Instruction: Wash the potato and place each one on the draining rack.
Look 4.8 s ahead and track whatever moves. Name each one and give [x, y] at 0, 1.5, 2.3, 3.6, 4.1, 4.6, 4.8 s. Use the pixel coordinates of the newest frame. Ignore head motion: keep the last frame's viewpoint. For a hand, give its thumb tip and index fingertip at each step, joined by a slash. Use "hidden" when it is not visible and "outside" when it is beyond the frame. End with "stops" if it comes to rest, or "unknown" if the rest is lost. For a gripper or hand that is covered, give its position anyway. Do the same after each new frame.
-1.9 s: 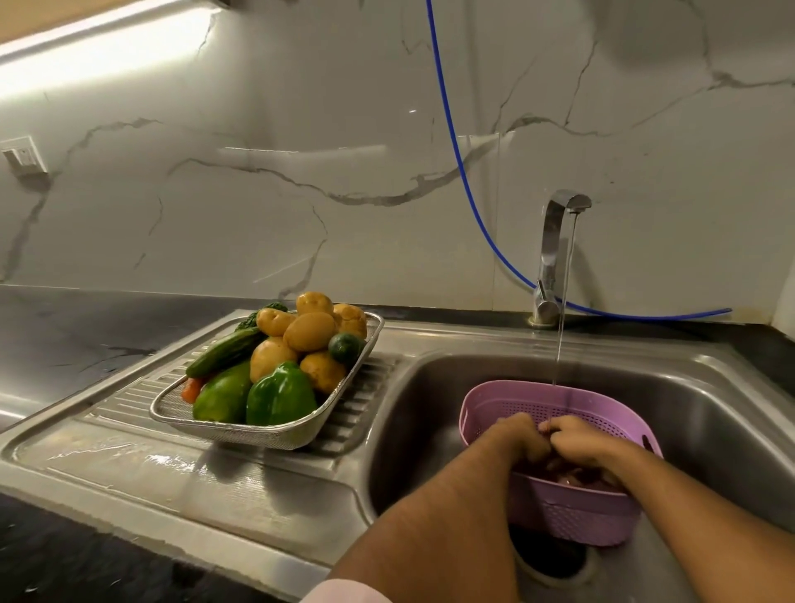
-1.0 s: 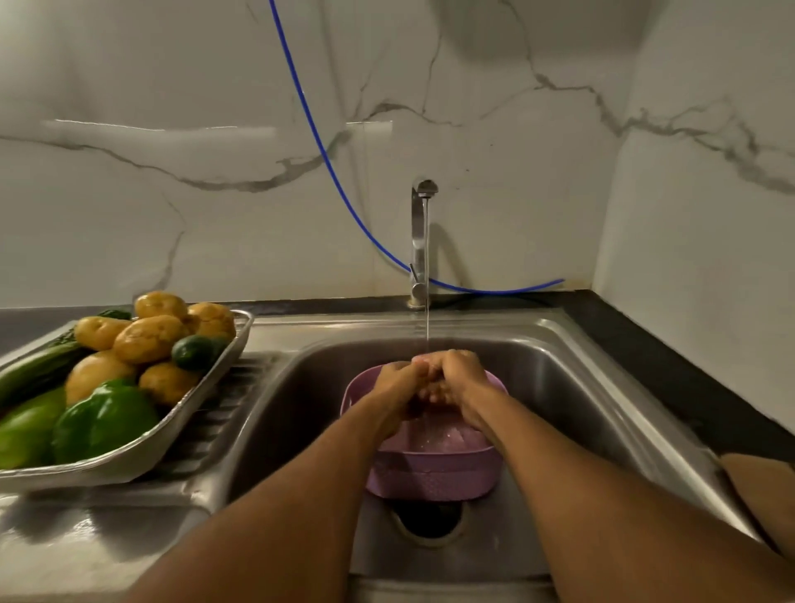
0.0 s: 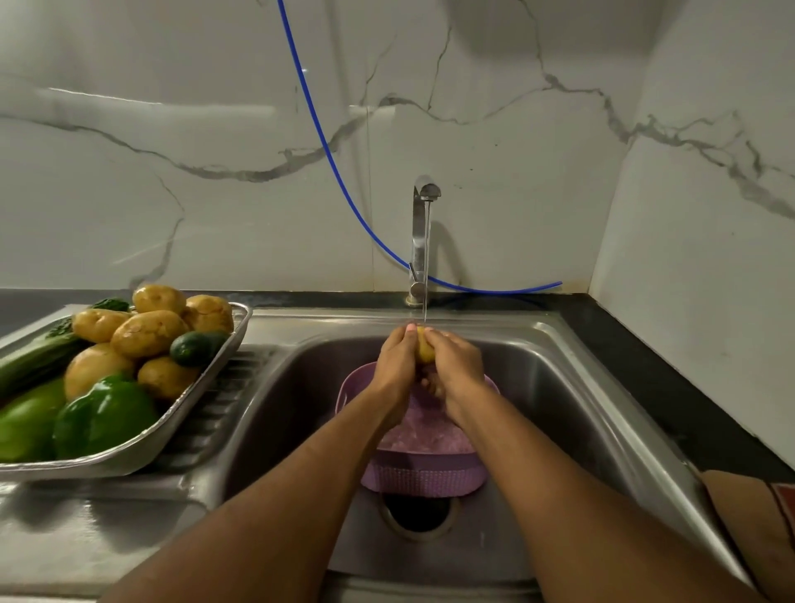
yellow-brown potato: [425, 347] [432, 348] [428, 348] hidden [424, 368] [419, 365] [418, 364]
left hand: [412, 329]/[429, 331] [423, 329]/[438, 321] [411, 323]/[437, 343] [423, 351]/[440, 401] [422, 348]/[445, 371] [419, 342]/[431, 371] [423, 331]/[428, 349]
right hand: [427, 329]/[422, 335] [436, 326]/[425, 333] [440, 329]/[434, 340] [427, 354]/[420, 367] [441, 343]/[427, 358] [414, 344]/[400, 351] [420, 343]/[409, 353]

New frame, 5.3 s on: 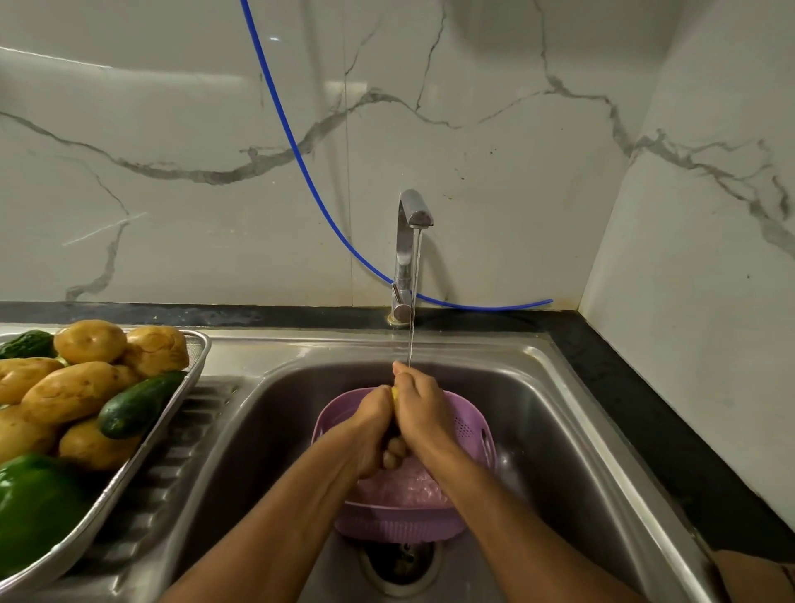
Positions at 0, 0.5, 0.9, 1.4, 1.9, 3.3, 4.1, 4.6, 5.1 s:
yellow-brown potato: [395, 395] hidden hidden hidden [399, 388] [364, 441] outside outside outside
left hand: [392, 391]/[412, 423] [408, 362]/[405, 370] [388, 377]/[414, 402] [404, 358]/[417, 379] [387, 366]/[417, 387] [360, 455]/[355, 422] outside [367, 401]/[327, 368] [344, 451]/[332, 425]
right hand: [400, 371]/[391, 365] [414, 376]/[384, 389] [403, 373]/[383, 379] [416, 360]/[397, 367] [414, 357]/[398, 356] [399, 416]/[392, 428] [390, 418]/[384, 426] [393, 416]/[390, 427] [409, 332]/[411, 333]

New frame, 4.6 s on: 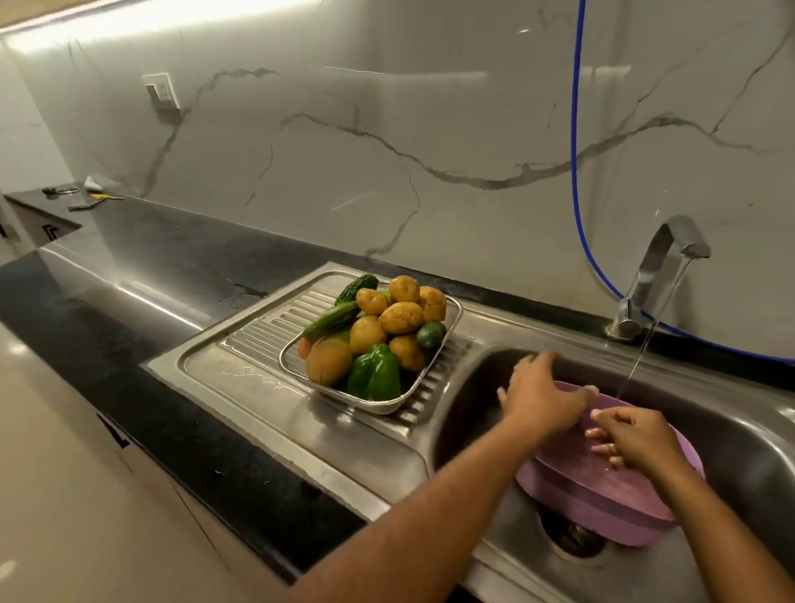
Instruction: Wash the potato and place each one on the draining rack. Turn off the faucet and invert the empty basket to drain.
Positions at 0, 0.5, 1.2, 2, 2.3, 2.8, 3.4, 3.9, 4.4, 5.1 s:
pink plastic basket: [605, 470] [603, 460] [602, 459] [599, 459] [588, 460] [622, 444] [619, 426] [572, 316] [451, 220] [438, 252]
left hand: [589, 392]/[554, 354] [544, 426]/[536, 402] [538, 420]/[548, 402] [556, 468]/[544, 383] [565, 394]/[527, 372] [577, 366]/[558, 362] [590, 413]/[567, 344] [513, 283]/[497, 238] [419, 164]/[409, 161] [400, 236]/[393, 199]
right hand: [597, 416]/[590, 424] [636, 348]/[635, 350] [653, 315]/[639, 344] [706, 510]/[701, 475] [693, 472]/[715, 451] [752, 414]/[751, 453] [758, 404]/[749, 448] [663, 347]/[722, 291] [493, 170]/[514, 191] [476, 213]/[488, 241]

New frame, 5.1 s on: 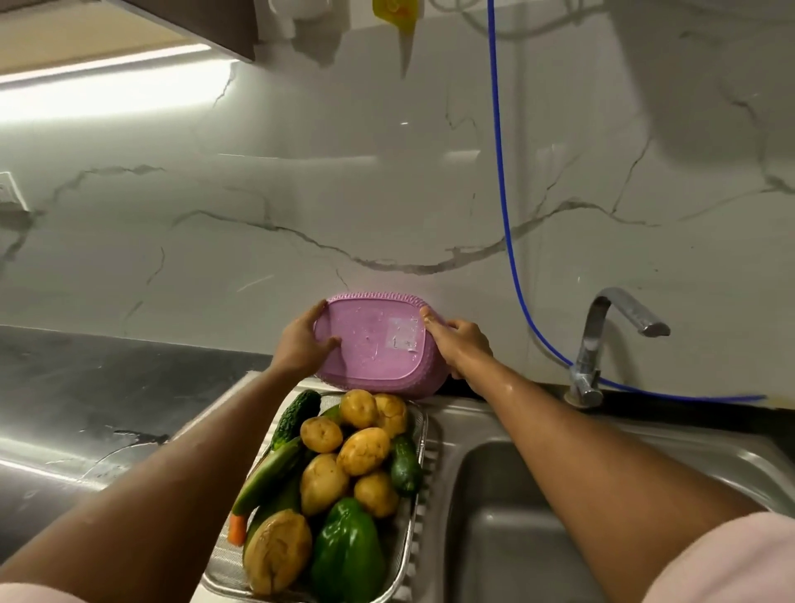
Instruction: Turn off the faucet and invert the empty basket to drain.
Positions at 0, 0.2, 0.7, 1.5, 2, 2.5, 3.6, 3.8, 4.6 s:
brown cloth with red stripe: outside outside outside outside outside outside [762, 402] [778, 417] outside
left hand: [339, 339]/[323, 298] [350, 334]/[331, 295] [517, 404]/[519, 389] outside outside outside outside outside unknown
right hand: [422, 306]/[436, 330] [415, 329]/[441, 325] [534, 423]/[536, 421] outside outside outside [753, 413]/[739, 406] [792, 433]/[768, 417] outside

